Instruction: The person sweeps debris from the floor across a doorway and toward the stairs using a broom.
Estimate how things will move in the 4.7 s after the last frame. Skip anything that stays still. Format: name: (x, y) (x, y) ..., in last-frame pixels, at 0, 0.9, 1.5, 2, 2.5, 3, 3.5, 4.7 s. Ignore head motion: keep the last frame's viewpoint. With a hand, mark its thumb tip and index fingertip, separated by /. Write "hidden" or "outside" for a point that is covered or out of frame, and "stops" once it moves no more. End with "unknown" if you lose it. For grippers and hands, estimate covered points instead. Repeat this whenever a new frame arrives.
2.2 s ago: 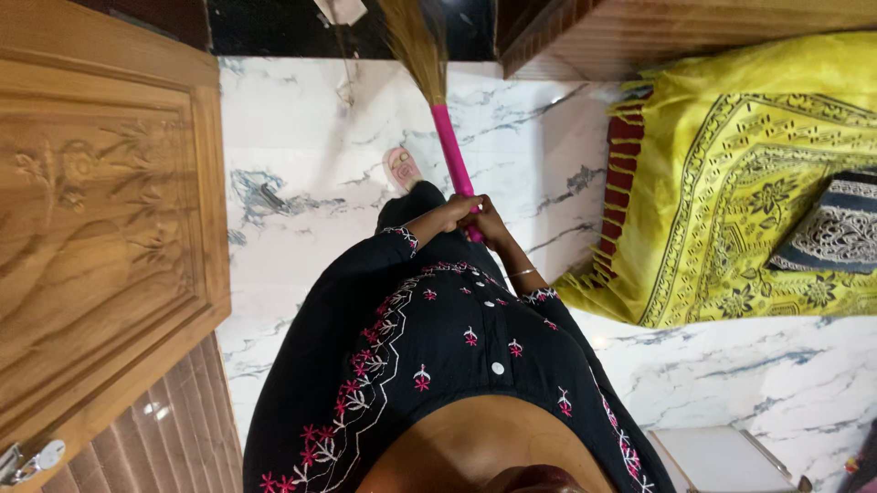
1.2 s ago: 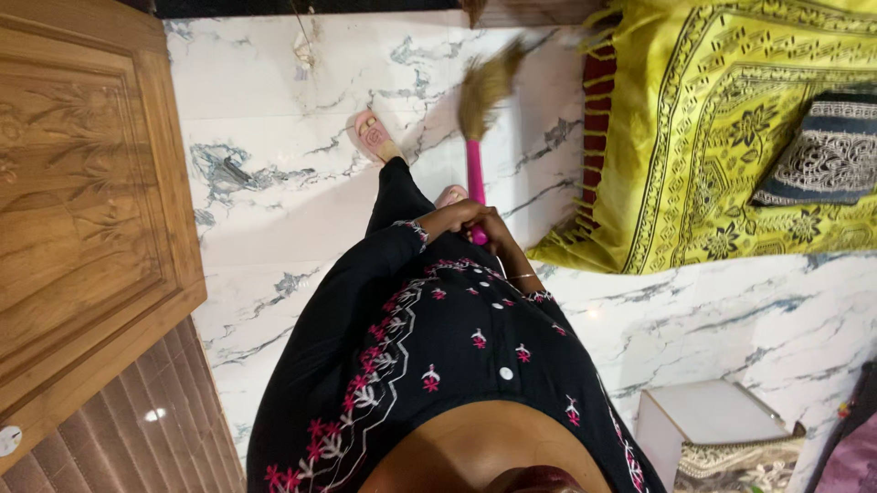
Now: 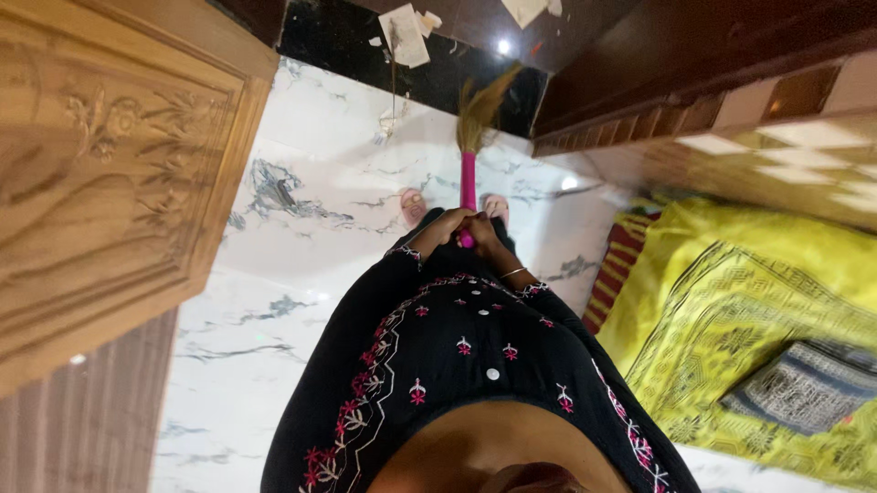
grass broom with pink handle: (469, 155) (449, 278) (506, 145) (434, 232) (476, 156) (397, 148) (408, 164) (486, 198)
thin twig with white scraps: (389, 122) (389, 122) (389, 122) (389, 122) (420, 93) hidden hidden hidden
left hand: (479, 207)/(481, 221) (507, 237)/(519, 241) (552, 188)/(553, 198) (505, 224)/(516, 225) (532, 188)/(537, 195) (482, 183)/(480, 191) (474, 173)/(484, 184) (540, 218)/(546, 230)
right hand: (457, 218)/(457, 224) (501, 271)/(502, 272) (530, 215)/(530, 211) (501, 249)/(497, 251) (513, 208)/(508, 208) (472, 211)/(467, 212) (456, 196)/(459, 203) (525, 241)/(520, 245)

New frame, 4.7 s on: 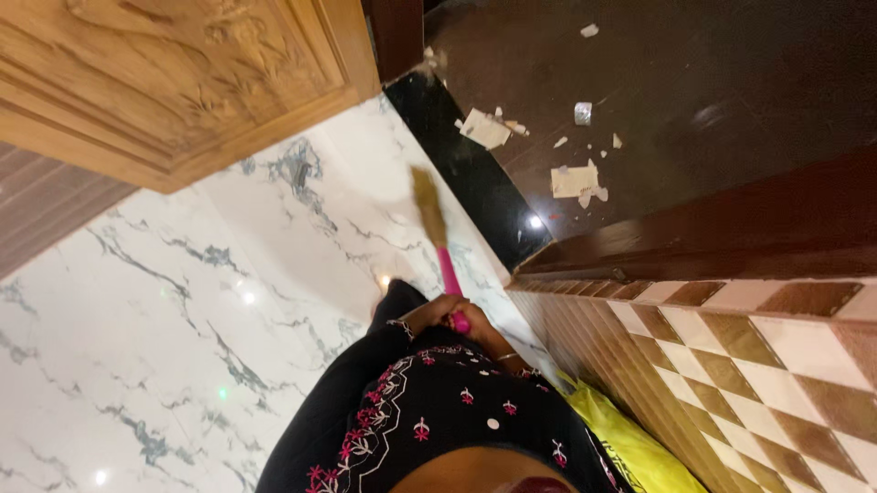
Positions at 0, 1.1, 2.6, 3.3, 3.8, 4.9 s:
grass broom with pink handle: (443, 249) (313, 448) (331, 416) (326, 354) (355, 365) (373, 322)
left hand: (471, 295)/(470, 307) (368, 434)/(378, 445) (383, 429)/(385, 444) (385, 400)/(391, 402) (409, 384)/(411, 396) (417, 334)/(427, 346)
right hand: (449, 304)/(443, 305) (345, 468)/(345, 472) (365, 446)/(361, 450) (374, 421)/(373, 404) (390, 408)/(391, 402) (408, 359)/(408, 354)

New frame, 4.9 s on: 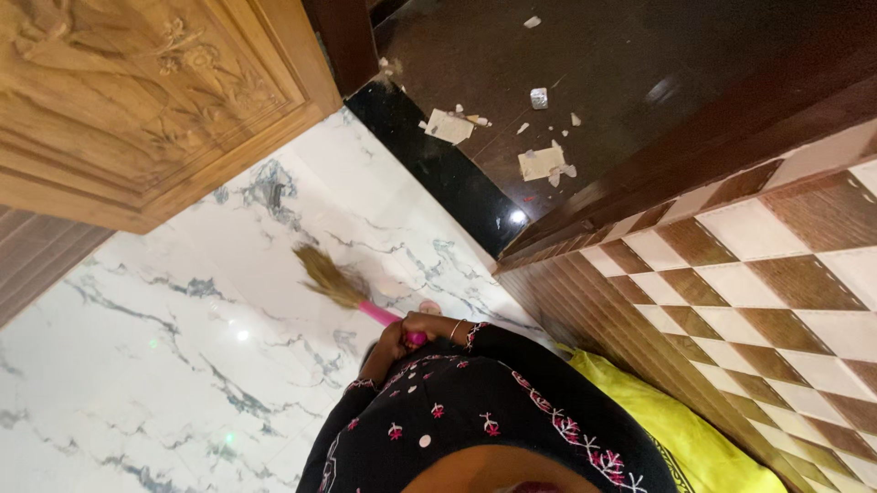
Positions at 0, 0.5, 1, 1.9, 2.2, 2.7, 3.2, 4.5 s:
grass broom with pink handle: (363, 304) (391, 267) (323, 261) (395, 230) (317, 223) (285, 298) (350, 222) (309, 223)
left hand: (408, 311)/(419, 321) (433, 291)/(436, 306) (383, 291)/(391, 296) (404, 284)/(408, 288) (360, 276)/(363, 280) (336, 292)/(347, 302) (380, 271)/(381, 283) (336, 267)/(340, 276)
right hand: (401, 332)/(401, 329) (417, 306)/(421, 303) (372, 311)/(373, 301) (386, 290)/(397, 286) (350, 294)/(355, 283) (325, 314)/(325, 323) (354, 285)/(359, 278) (306, 278)/(301, 286)

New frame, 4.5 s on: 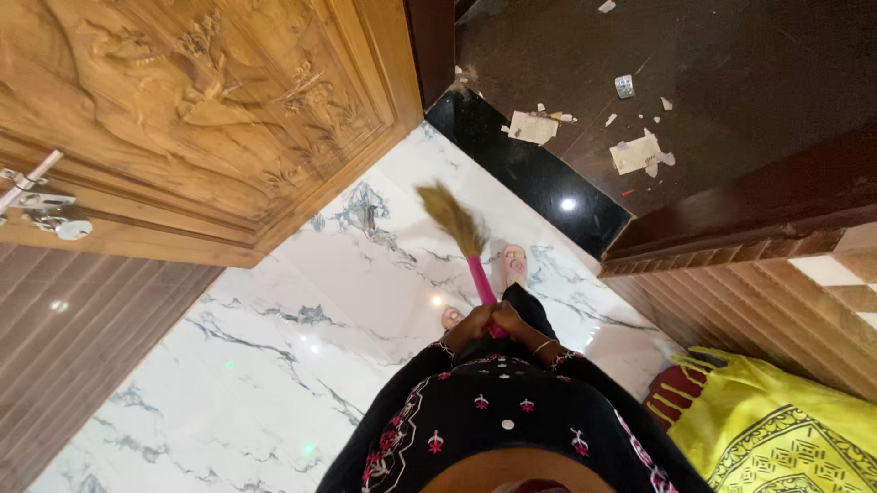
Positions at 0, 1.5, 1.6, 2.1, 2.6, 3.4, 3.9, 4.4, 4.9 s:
grass broom with pink handle: (474, 257) (515, 194) (509, 193) (457, 213) (519, 162) (438, 191) (446, 235) (514, 146) (492, 148)
left hand: (506, 299)/(510, 308) (548, 236)/(555, 248) (544, 237)/(552, 245) (504, 210)/(517, 220) (575, 174)/(585, 198) (498, 220)/(504, 222) (486, 234)/(494, 237) (541, 186)/(545, 196) (538, 186)/(544, 192)
right hand: (483, 314)/(478, 322) (525, 251)/(519, 251) (522, 249)/(517, 249) (495, 238)/(495, 242) (545, 201)/(534, 209) (486, 229)/(486, 233) (480, 242)/(485, 247) (526, 187)/(534, 190) (527, 191)/(530, 188)

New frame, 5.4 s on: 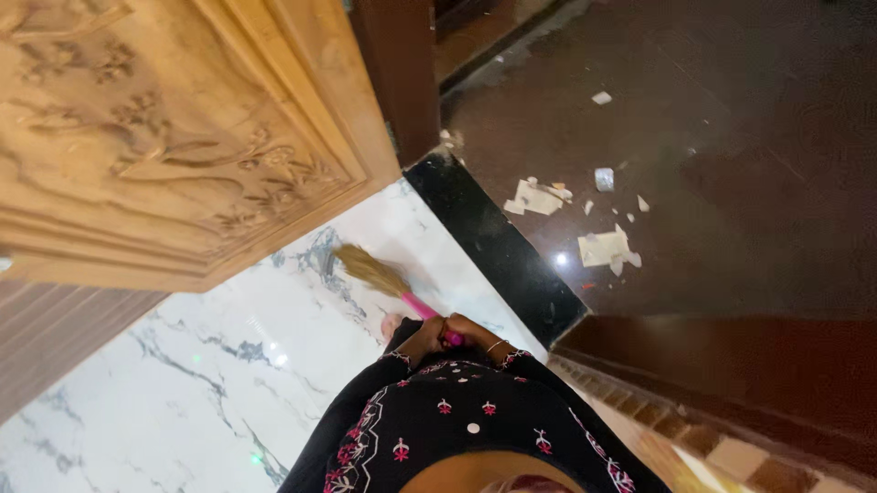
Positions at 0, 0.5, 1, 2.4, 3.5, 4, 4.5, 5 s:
grass broom with pink handle: (407, 296) (465, 262) (437, 191) (403, 242) (429, 357) outside (387, 443) (455, 305)
left hand: (454, 313)/(463, 321) (484, 310)/(487, 321) (441, 257)/(441, 258) (429, 285)/(424, 300) (390, 415)/(376, 423) outside (347, 463)/(331, 462) (425, 344)/(416, 354)
right hand: (434, 324)/(433, 335) (466, 306)/(462, 316) (422, 262)/(434, 260) (403, 277)/(398, 276) (364, 396)/(377, 403) outside (345, 430)/(325, 421) (398, 330)/(403, 334)

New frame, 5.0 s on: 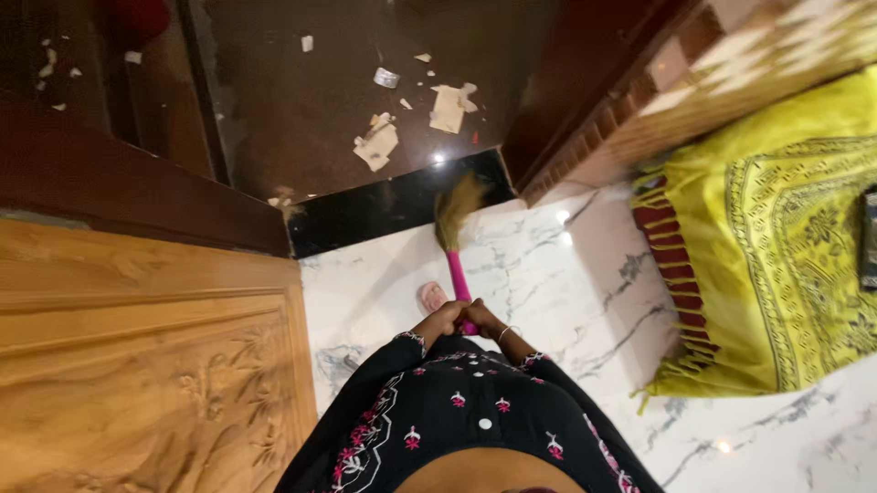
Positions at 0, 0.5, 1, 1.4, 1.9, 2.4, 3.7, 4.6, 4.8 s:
grass broom with pink handle: (452, 252) (460, 185) (451, 176) (437, 110) (467, 46) (450, 79) (414, 23) (455, 13) outside
rectangular cream paper piece: (449, 108) (449, 108) (449, 108) (434, 17) outside outside stops
left hand: (476, 295)/(481, 307) (479, 253)/(478, 266) (470, 211)/(467, 222) (474, 152)/(473, 167) (490, 107)/(491, 118) (458, 105)/(457, 118) (422, 70)/(412, 81) (446, 50)/(443, 65) (445, 39)/(444, 54)
right hand: (454, 313)/(459, 312) (448, 260)/(447, 255) (449, 215)/(442, 224) (454, 169)/(449, 163) (467, 124)/(466, 113) (432, 122)/(427, 123) (389, 57)/(388, 54) (417, 35)/(414, 35) (412, 28)/(411, 23)

